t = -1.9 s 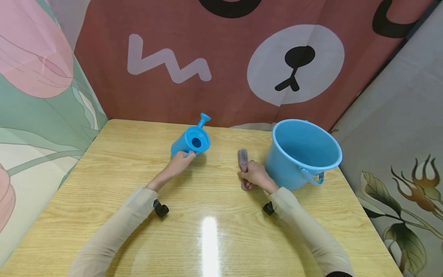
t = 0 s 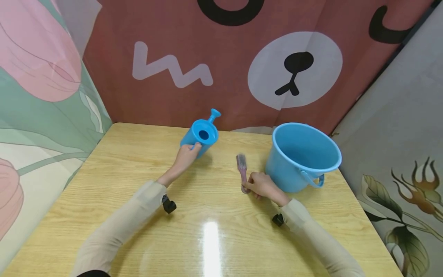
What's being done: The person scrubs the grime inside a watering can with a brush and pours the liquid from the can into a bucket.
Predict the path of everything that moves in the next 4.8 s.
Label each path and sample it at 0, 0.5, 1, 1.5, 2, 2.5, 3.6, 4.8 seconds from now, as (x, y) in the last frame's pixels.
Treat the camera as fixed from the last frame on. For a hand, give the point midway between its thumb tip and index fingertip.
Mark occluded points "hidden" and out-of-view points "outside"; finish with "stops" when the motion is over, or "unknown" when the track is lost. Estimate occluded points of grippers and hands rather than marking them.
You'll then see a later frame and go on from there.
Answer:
small blue watering can: (200, 137) (204, 136) (205, 135) (208, 135) (211, 135) (213, 136) (216, 136) (229, 130)
left hand: (198, 151) (201, 149) (203, 149) (205, 148) (208, 148) (210, 149) (213, 150) (226, 143)
right hand: (248, 186) (251, 180) (267, 171) (293, 164) (317, 162) (332, 161) (331, 158) (328, 159)

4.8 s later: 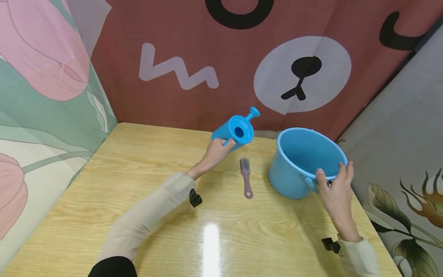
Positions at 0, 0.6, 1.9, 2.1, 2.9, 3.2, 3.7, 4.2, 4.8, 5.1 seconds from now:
small blue watering can: (234, 133) (245, 128) (263, 126) (263, 126) (264, 123) (265, 123) (269, 121) (271, 121) stops
left hand: (231, 147) (242, 143) (267, 144) (268, 144) (271, 143) (273, 144) (276, 143) stops

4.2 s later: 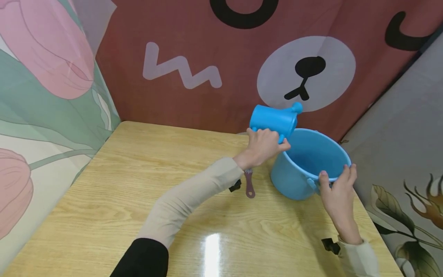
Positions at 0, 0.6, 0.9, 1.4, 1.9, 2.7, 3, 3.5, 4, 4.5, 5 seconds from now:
small blue watering can: (274, 121) (276, 121) (278, 121) (278, 120) (280, 120) (282, 120) (282, 120) stops

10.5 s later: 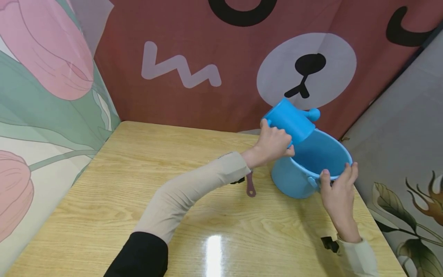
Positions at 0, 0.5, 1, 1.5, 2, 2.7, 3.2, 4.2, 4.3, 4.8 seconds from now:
small blue watering can: (291, 120) (291, 120) (287, 120) (287, 120) (283, 121) (269, 123) (264, 125) (234, 129) (231, 129) (215, 129)
left hand: (287, 146) (287, 146) (284, 146) (284, 146) (283, 145) (273, 141) (265, 140) (230, 140) (226, 140) (211, 141)

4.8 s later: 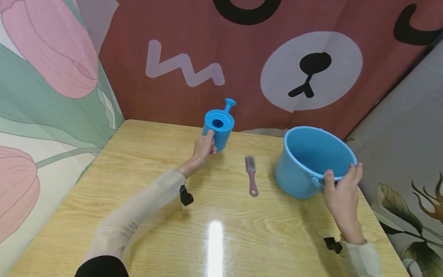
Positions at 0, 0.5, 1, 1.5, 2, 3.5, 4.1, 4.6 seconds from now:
small blue watering can: (218, 129) (204, 131) (194, 134) (179, 139) (175, 143) (170, 148) stops
left hand: (214, 140) (200, 141) (188, 143) (173, 148) (167, 152) (165, 157) stops

